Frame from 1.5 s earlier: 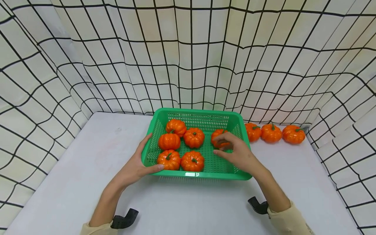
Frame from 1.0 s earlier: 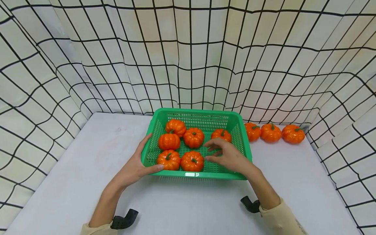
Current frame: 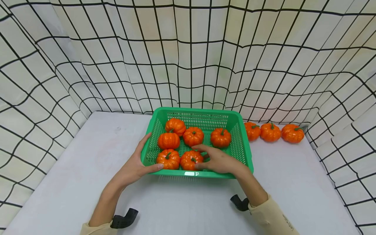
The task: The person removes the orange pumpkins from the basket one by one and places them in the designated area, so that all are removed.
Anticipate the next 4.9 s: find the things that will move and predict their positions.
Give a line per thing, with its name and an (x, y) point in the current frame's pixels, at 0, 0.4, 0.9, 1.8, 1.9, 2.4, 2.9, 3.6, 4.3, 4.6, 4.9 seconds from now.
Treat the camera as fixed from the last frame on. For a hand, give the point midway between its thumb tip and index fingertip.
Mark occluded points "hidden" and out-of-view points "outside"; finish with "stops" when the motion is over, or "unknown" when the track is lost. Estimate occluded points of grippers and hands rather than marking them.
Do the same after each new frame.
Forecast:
small orange pumpkin: (192, 161) (194, 161) (197, 156) (210, 137) (211, 137) (221, 134) (233, 129) (251, 130) (269, 135) (265, 141) (260, 145)
right hand: (186, 157) (188, 159) (190, 154) (205, 137) (207, 137) (216, 134) (230, 130) (248, 130) (265, 134) (261, 141) (255, 144)

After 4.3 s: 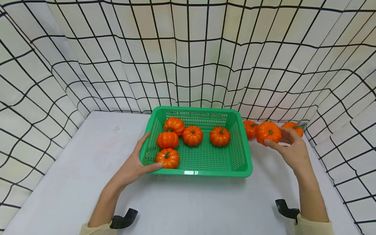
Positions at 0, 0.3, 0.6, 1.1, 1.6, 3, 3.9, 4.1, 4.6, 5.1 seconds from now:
small orange pumpkin: (268, 133) (264, 140) (259, 144) (256, 145) (256, 148) stops
right hand: (264, 133) (260, 139) (254, 143) (251, 144) (249, 147) (237, 133) (202, 145) (195, 149) (184, 151) (179, 152)

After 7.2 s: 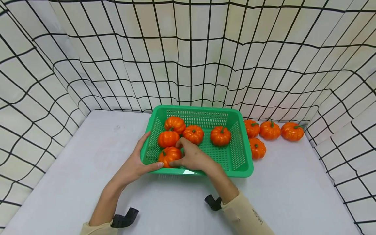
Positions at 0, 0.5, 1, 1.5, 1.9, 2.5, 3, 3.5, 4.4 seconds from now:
small orange pumpkin: (170, 157) (174, 157) (179, 155) (185, 150) (191, 146) (201, 141) (216, 137) (231, 133) (268, 132)
right hand: (166, 155) (168, 154) (172, 150) (179, 147) (186, 142) (197, 139) (211, 137) (228, 133) (265, 131)

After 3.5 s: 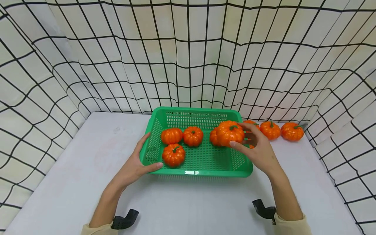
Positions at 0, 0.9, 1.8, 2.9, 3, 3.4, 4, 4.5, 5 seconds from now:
small orange pumpkin: (230, 134) (267, 132) (282, 142) (276, 149) stops
right hand: (227, 133) (264, 131) (277, 140) (271, 148) (272, 147) (277, 137) (246, 131) (220, 137) (201, 143)

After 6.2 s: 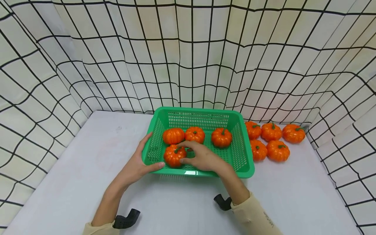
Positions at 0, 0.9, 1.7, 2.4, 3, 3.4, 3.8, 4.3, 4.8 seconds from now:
small orange pumpkin: (175, 156) (180, 159) (176, 157) (176, 157) (186, 149) (197, 142) (209, 138) (221, 133) (235, 131)
right hand: (171, 154) (177, 157) (172, 149) (167, 155) (178, 146) (189, 139) (201, 135) (215, 131) (229, 129)

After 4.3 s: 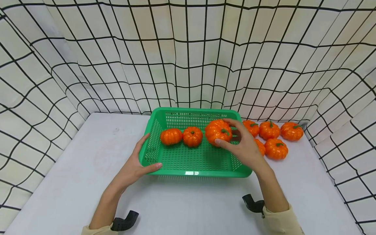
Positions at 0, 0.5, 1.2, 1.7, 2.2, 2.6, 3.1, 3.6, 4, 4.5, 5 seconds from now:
small orange pumpkin: (219, 133) (232, 130) (252, 129) (269, 131) (285, 137) (297, 140) (303, 148) (299, 150) stops
right hand: (212, 130) (226, 128) (247, 126) (264, 128) (278, 132) (293, 137) (301, 144) (295, 146) (299, 142) (272, 127) (241, 126)

